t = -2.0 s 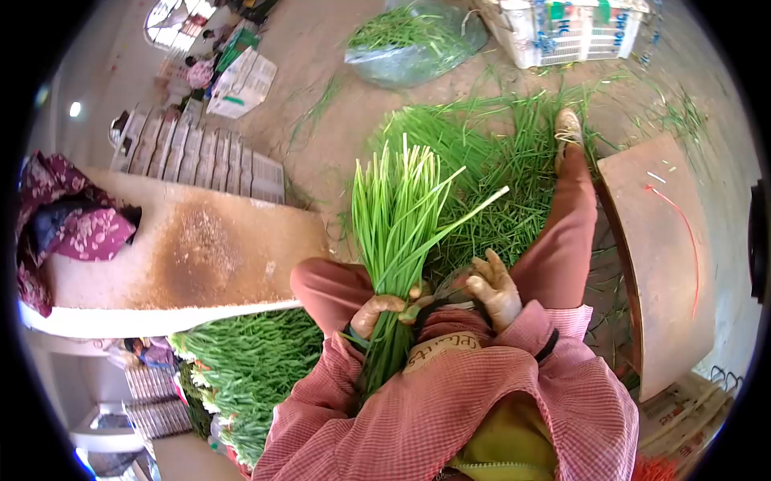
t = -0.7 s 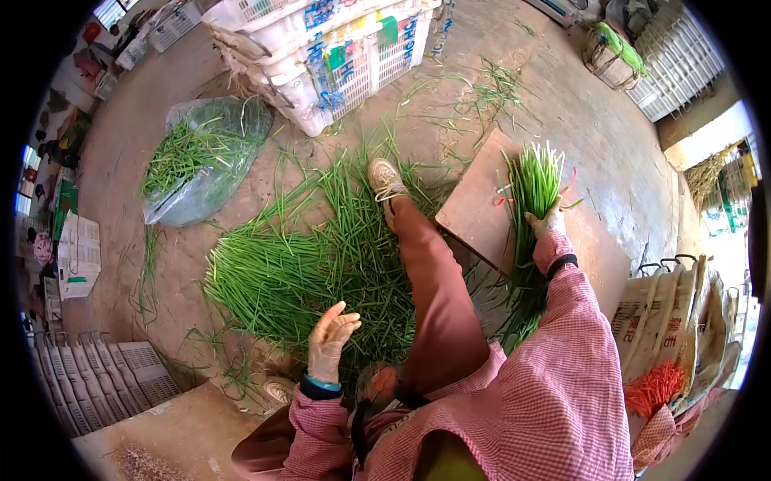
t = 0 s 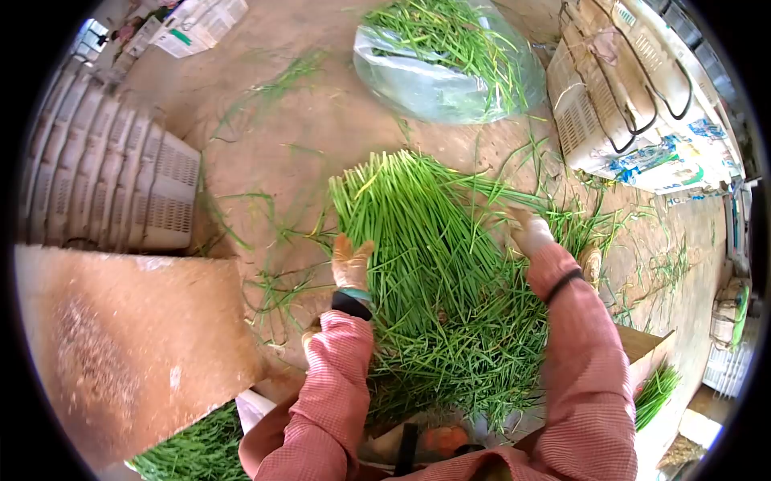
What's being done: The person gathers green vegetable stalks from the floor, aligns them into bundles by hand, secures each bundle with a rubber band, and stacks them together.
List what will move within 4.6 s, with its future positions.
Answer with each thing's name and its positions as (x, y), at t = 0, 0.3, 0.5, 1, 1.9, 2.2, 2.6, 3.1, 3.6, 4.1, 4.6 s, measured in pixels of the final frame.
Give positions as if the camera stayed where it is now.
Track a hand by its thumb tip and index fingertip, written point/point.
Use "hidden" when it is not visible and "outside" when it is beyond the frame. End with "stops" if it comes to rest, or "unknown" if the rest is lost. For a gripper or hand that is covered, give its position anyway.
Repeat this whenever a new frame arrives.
bunch of green chive stalks: hidden hidden hidden (416, 216) (457, 230) (461, 229) (608, 184) (302, 470) outside outside outside
bunch of green chive stalks: (392, 247) (392, 247) (391, 223) (375, 228) (397, 247) stops
left hand: (367, 245)/(345, 234) (386, 208)/(337, 198) (392, 214)/(339, 207) (384, 218)/(335, 212) (442, 201)/(436, 186) (441, 236)/(436, 193) (428, 234)/(423, 196) (355, 478)/(350, 431) outside outside outside
right hand: (509, 232)/(508, 215) (482, 227)/(473, 221) (484, 188)/(479, 183) (397, 183)/(410, 182) (436, 194)/(443, 190) (454, 185)/(459, 179) (651, 161)/(646, 142) outside/(183, 380) outside/(162, 475) (540, 472)/(507, 459) outside

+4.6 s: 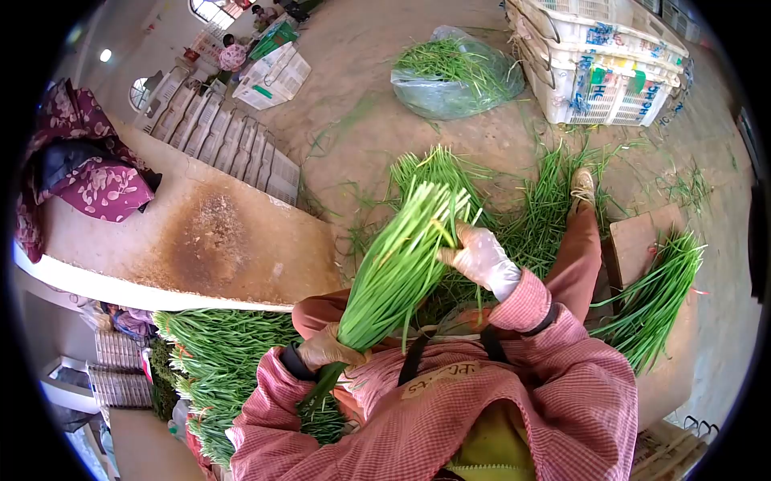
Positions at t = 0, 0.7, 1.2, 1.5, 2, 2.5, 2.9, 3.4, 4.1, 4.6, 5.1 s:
bunch of green chive stalks: (388, 279) (355, 277) (319, 256) (324, 275) (321, 295) (304, 286) (309, 280) (325, 268) (342, 277) (359, 274) (363, 270)
left hand: (363, 363)/(374, 340) (324, 327)/(329, 309) (267, 276)/(276, 240) (271, 282)/(278, 248) (282, 294)/(283, 255) (276, 302)/(277, 258) (276, 289)/(285, 249) (274, 288)/(280, 274) (296, 326)/(304, 309) (310, 330)/(319, 312) (318, 330)/(326, 313)
right hand: (452, 233)/(455, 215) (508, 203)/(505, 199) (504, 228)/(502, 219) (458, 228)/(451, 231) (390, 263)/(384, 257) (529, 224)/(528, 226) (393, 254)/(385, 247) (455, 233)/(449, 235) (475, 202)/(467, 203) (462, 225)/(458, 224) (447, 270)/(449, 251)

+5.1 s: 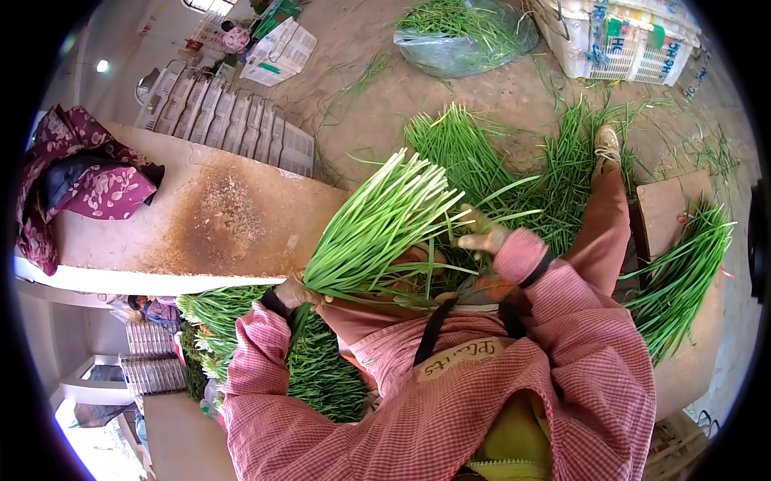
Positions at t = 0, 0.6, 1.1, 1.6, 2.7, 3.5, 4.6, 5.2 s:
bunch of green chive stalks: (367, 238) (383, 226) (376, 215) (338, 152) (413, 303) (414, 302) (406, 309) (401, 304)
left hand: (323, 303)/(331, 285) (333, 292)/(343, 274) (324, 270)/(332, 249) (270, 188)/(284, 167) (403, 343)/(408, 291) (419, 336)/(423, 309) (413, 356)/(419, 325) (401, 361)/(420, 320)
right hand: (455, 236)/(460, 215) (502, 198)/(503, 188) (497, 160)/(501, 140) (519, 225)/(521, 202) (428, 219)/(391, 232) (443, 228)/(438, 230) (449, 244)/(454, 247) (433, 283)/(422, 274)

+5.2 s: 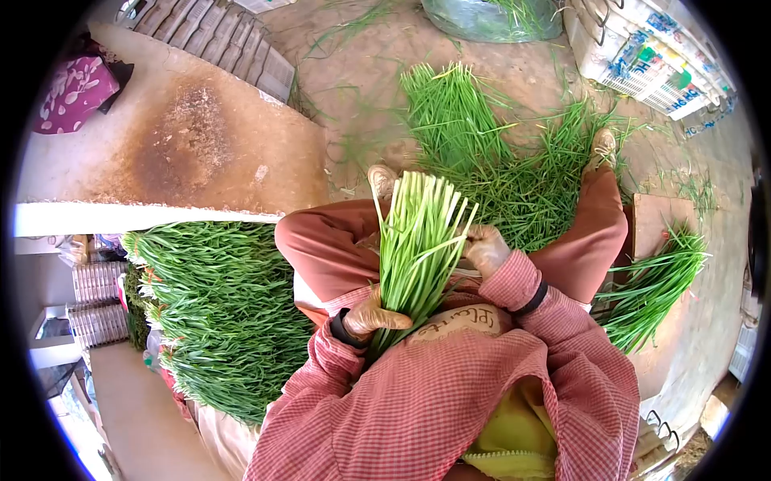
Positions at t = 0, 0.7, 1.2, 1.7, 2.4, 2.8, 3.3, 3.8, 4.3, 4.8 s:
bunch of green chive stalks: (412, 259) (415, 259) (424, 252) (428, 256) (422, 252) (421, 249) (426, 234) (421, 257) (437, 260) (449, 261)
left hand: (412, 327)/(429, 280) (420, 310)/(419, 282) (424, 297)/(429, 276) (428, 309)/(430, 280) (426, 304)/(426, 277) (428, 310)/(428, 281) (441, 297)/(442, 266) (408, 277)/(409, 195) (445, 286)/(480, 258) (450, 275)/(492, 245)
right hand: (454, 239)/(443, 226) (492, 155)/(494, 146) (461, 180)/(470, 169) (465, 143)/(462, 136) (548, 121)/(553, 115) (461, 169)/(459, 165) (447, 218)/(436, 180) (440, 202)/(429, 166) (446, 224)/(419, 211) (556, 93)/(540, 65)

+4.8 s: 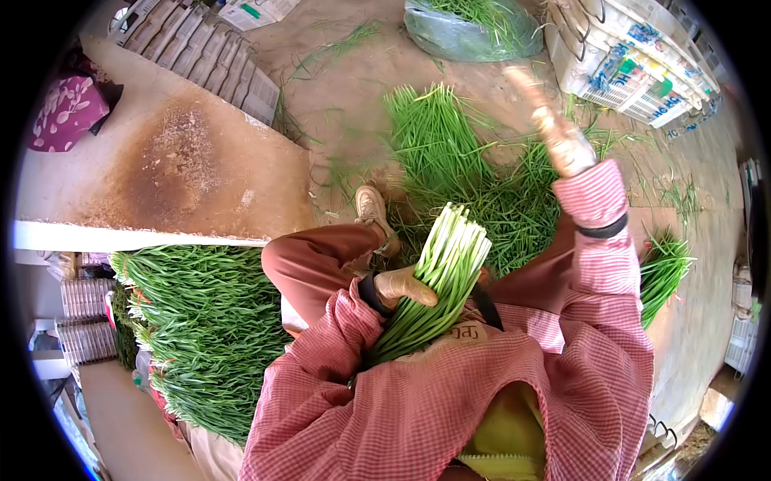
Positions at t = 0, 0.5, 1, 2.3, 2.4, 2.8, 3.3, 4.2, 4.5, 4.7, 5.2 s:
bunch of green chive stalks: (431, 289) (415, 280) (409, 287) (416, 136) (430, 138) (433, 197) (412, 182) (344, 175) (213, 184) (232, 172) (477, 208)
left hand: (432, 302)/(473, 271) (425, 272)/(446, 249) (426, 284)/(454, 259) (495, 204)/(518, 193) (500, 218)/(513, 207) (460, 183)/(465, 148) (339, 111)/(333, 78) (275, 171)/(279, 132) (194, 188)/(201, 171) (197, 186)/(204, 164) (279, 98)/(287, 73)
right hand: (533, 125)/(518, 95) (454, 260)/(460, 263) (470, 225)/(471, 207) (524, 224)/(556, 130) (542, 206)/(538, 141) (579, 147)/(577, 146) (507, 193)/(508, 172) (344, 198)/(346, 159) (225, 195)/(206, 148) (230, 201)/(215, 146) (471, 238)/(424, 204)

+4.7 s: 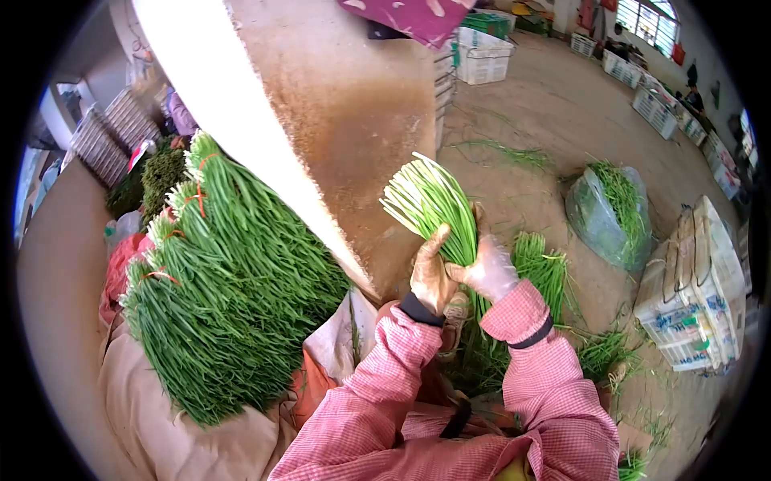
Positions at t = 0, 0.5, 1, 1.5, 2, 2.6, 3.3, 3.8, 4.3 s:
bunch of green chive stalks: (630, 468) (630, 468) (630, 468) (630, 468) (630, 468) (617, 478) (630, 465) stops
bunch of green chive stalks: (455, 234) (592, 394) (607, 416) (625, 431) outside outside outside (635, 469) (635, 469)
left hand: (451, 233)/(458, 214) (601, 276)/(603, 254) (649, 336)/(645, 334) (646, 323)/(646, 319) (657, 456)/(672, 436) outside/(620, 473) (643, 407)/(653, 394) (532, 259)/(516, 252) (539, 251)/(523, 248)
right hand: (449, 264)/(473, 205) (601, 416)/(583, 381) (618, 433)/(610, 404) (635, 455)/(640, 428) outside outside outside (597, 295)/(600, 304) (543, 250)/(543, 256)

